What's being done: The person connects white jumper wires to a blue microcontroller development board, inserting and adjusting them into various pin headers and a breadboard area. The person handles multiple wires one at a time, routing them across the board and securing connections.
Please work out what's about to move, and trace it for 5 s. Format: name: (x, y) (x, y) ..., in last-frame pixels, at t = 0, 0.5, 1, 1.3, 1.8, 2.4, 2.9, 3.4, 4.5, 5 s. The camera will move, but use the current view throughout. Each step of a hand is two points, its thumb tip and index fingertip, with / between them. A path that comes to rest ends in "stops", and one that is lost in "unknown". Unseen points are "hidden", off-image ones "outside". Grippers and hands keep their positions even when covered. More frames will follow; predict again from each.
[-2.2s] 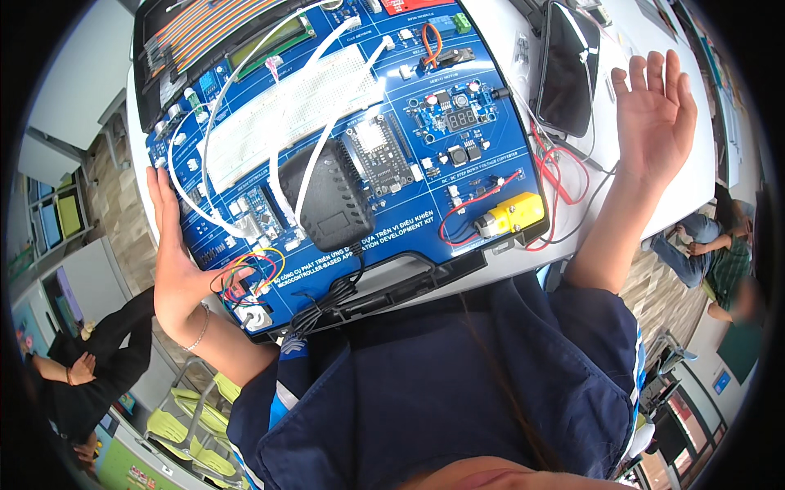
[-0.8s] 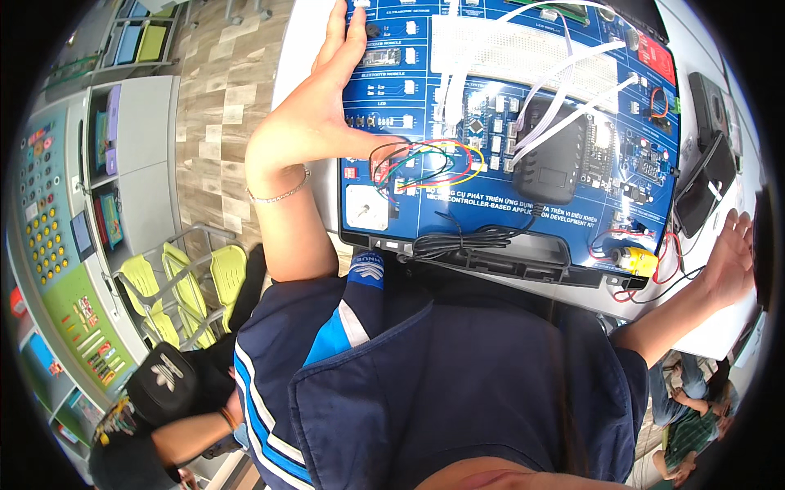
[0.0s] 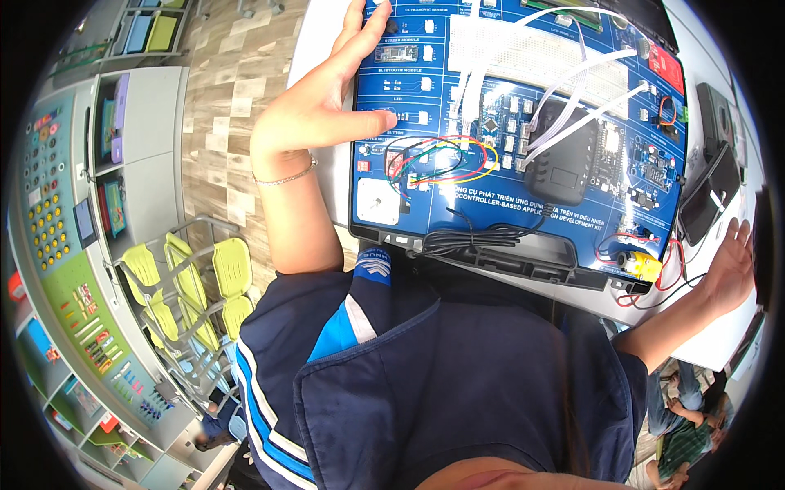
left hand: (382, 123)/(394, 13) (365, 129)/(400, 24) (358, 130)/(396, 23) (362, 132)/(390, 11) (378, 134)/(400, 25) (392, 132)/(390, 7) (393, 138)/(379, 8) (389, 141)/(376, 10) (400, 165)/(371, 5) unknown

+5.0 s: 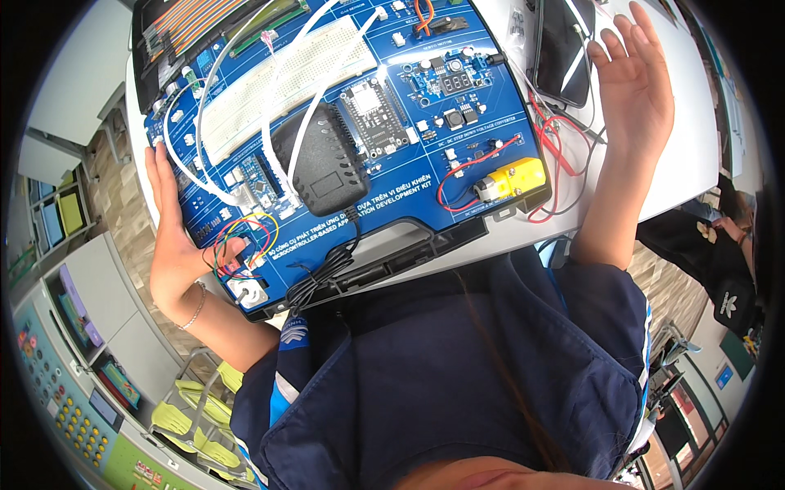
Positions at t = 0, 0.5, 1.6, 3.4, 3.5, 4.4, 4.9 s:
right hand: (638, 38)/(634, 8) (638, 43)/(680, 26) (663, 54)/(684, 39) (661, 48)/(698, 55) (660, 48)/(698, 54) (661, 46)/(681, 52) unknown

